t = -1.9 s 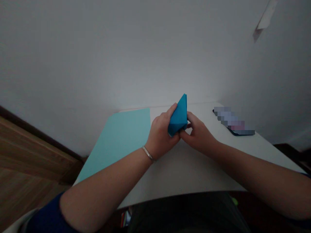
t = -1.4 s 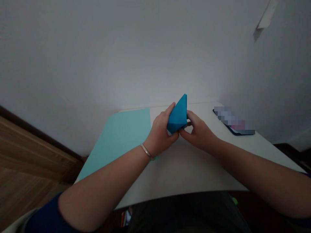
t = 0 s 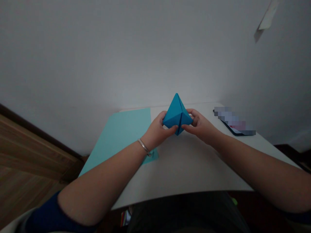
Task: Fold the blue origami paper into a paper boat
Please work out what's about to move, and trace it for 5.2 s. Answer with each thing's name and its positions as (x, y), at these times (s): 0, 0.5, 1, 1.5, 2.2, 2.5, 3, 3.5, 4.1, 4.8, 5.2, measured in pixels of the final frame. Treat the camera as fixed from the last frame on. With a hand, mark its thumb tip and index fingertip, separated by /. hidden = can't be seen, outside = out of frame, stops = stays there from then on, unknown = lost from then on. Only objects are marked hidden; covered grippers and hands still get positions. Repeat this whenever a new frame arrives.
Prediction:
blue origami paper boat: (178, 115) (178, 116) (177, 114) (178, 121) (179, 122) (178, 122) (178, 123) (175, 121) (172, 117) (173, 114) (178, 124)
left hand: (178, 127)/(174, 117) (178, 127)/(175, 117) (177, 125)/(173, 117) (171, 123)/(171, 112) (167, 124)/(167, 123) (162, 122)/(163, 122) (162, 123)/(168, 113) (169, 126)/(172, 119) (165, 125)/(169, 123) (170, 127)/(172, 122) (162, 123)/(166, 123)
right hand: (180, 127)/(181, 114) (180, 128)/(179, 113) (182, 124)/(181, 115) (183, 129)/(182, 128) (193, 116)/(192, 117) (195, 116)/(195, 120) (194, 119)/(189, 115) (190, 122)/(190, 123) (185, 127)/(179, 122) (188, 121)/(183, 116) (192, 119)/(188, 114)

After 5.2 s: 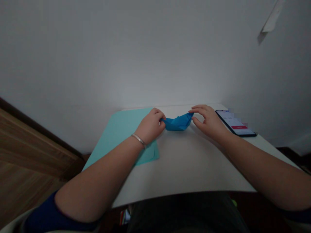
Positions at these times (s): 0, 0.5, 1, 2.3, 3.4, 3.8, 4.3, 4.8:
blue origami paper boat: (178, 123) (179, 125) (179, 125) (182, 126) (204, 116) (209, 109) (208, 107) (209, 106)
left hand: (162, 122)/(166, 122) (161, 123)/(166, 120) (167, 122)/(169, 123) (165, 131)/(172, 132) (165, 130)/(167, 124) stops
right hand: (193, 118)/(188, 113) (192, 120)/(188, 117) (191, 122)/(187, 121) (194, 123)/(187, 119) (213, 118)/(218, 118) (215, 114)/(220, 115) (211, 110)/(215, 106) (170, 153)/(163, 149)

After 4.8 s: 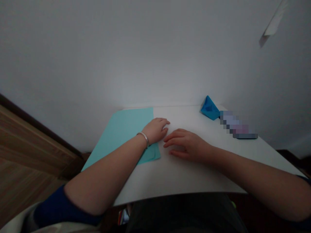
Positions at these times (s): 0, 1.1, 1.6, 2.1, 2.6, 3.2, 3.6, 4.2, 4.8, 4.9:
light turquoise paper sheet: (126, 133) (134, 128) (164, 135) (177, 126) (183, 125) (184, 128) (186, 131) (186, 133) stops
left hand: (166, 128)/(169, 124) (168, 127)/(168, 122) (164, 126)/(161, 120) (161, 131)/(162, 121) unknown
right hand: (171, 152)/(165, 148) (174, 148)/(166, 147) (194, 139)/(196, 139) (199, 122)/(200, 125) (201, 117)/(201, 119) (201, 120)/(202, 122) (202, 120)/(203, 121) (194, 122)/(196, 116) (189, 131)/(188, 119) (189, 131)/(188, 119)

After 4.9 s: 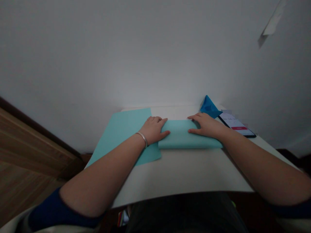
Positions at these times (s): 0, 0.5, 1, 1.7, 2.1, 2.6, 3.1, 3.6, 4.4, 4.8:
light turquoise paper sheet: (186, 135) (186, 135) (186, 136) (185, 133) (185, 133) (186, 133) (186, 132) (186, 133) (183, 127) (183, 128)
left hand: (169, 132)/(167, 119) (170, 133)/(167, 120) (166, 127)/(167, 115) (164, 118)/(164, 110) (163, 117)/(165, 110) (164, 116)/(166, 112) (164, 116)/(165, 113) (164, 114)/(166, 113) (157, 112)/(161, 111) (157, 112)/(161, 111)
right hand: (189, 131)/(188, 119) (189, 130)/(190, 124) (190, 127)/(191, 122) (190, 124)/(194, 120) (192, 121)/(195, 122) (193, 118)/(196, 119) (194, 117)/(196, 118) (194, 117)/(196, 117) (196, 116)/(195, 116) (199, 113)/(196, 111)

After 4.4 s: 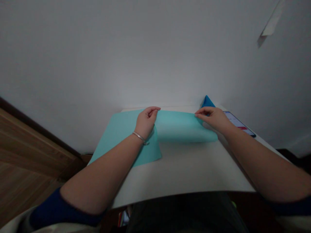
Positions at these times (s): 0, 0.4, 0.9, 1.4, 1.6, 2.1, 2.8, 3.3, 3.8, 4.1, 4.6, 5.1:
light turquoise paper sheet: (183, 127) (183, 127) (184, 130) (184, 133) (184, 133) (183, 132) (183, 132) (182, 132) (181, 132) (181, 132) (180, 135) (180, 135)
left hand: (157, 111)/(161, 110) (157, 112)/(160, 111) (158, 115)/(161, 115) (158, 121)/(163, 121) (159, 123)/(163, 123) (158, 123)/(163, 123) (168, 126)/(160, 126) (173, 131)/(165, 123) (173, 131)/(169, 123) stops
right hand: (196, 115)/(195, 116) (199, 112)/(196, 110) (198, 115)/(197, 114) (196, 120)/(193, 120) (196, 120)/(193, 121) (196, 118)/(193, 120) (195, 119)/(192, 120) (193, 118)/(190, 118) (190, 120)/(188, 117) (183, 125)/(189, 120) (177, 130)/(175, 121) (177, 130)/(174, 121)

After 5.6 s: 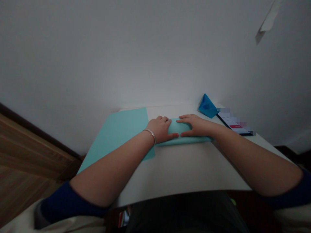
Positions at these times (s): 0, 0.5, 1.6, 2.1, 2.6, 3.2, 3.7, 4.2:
light turquoise paper sheet: (181, 131) (181, 132) (182, 132) (183, 133) (179, 118) (177, 116) (176, 115) (179, 118)
left hand: (179, 135)/(171, 122) (180, 144)/(172, 122) (176, 148)/(173, 123) unknown
right hand: (181, 136)/(176, 121) (184, 144)/(177, 121) (191, 145)/(184, 122) (198, 144)/(192, 123) (186, 127)/(180, 126) (184, 126)/(183, 127) (182, 127)/(182, 129) (188, 122)/(188, 124)

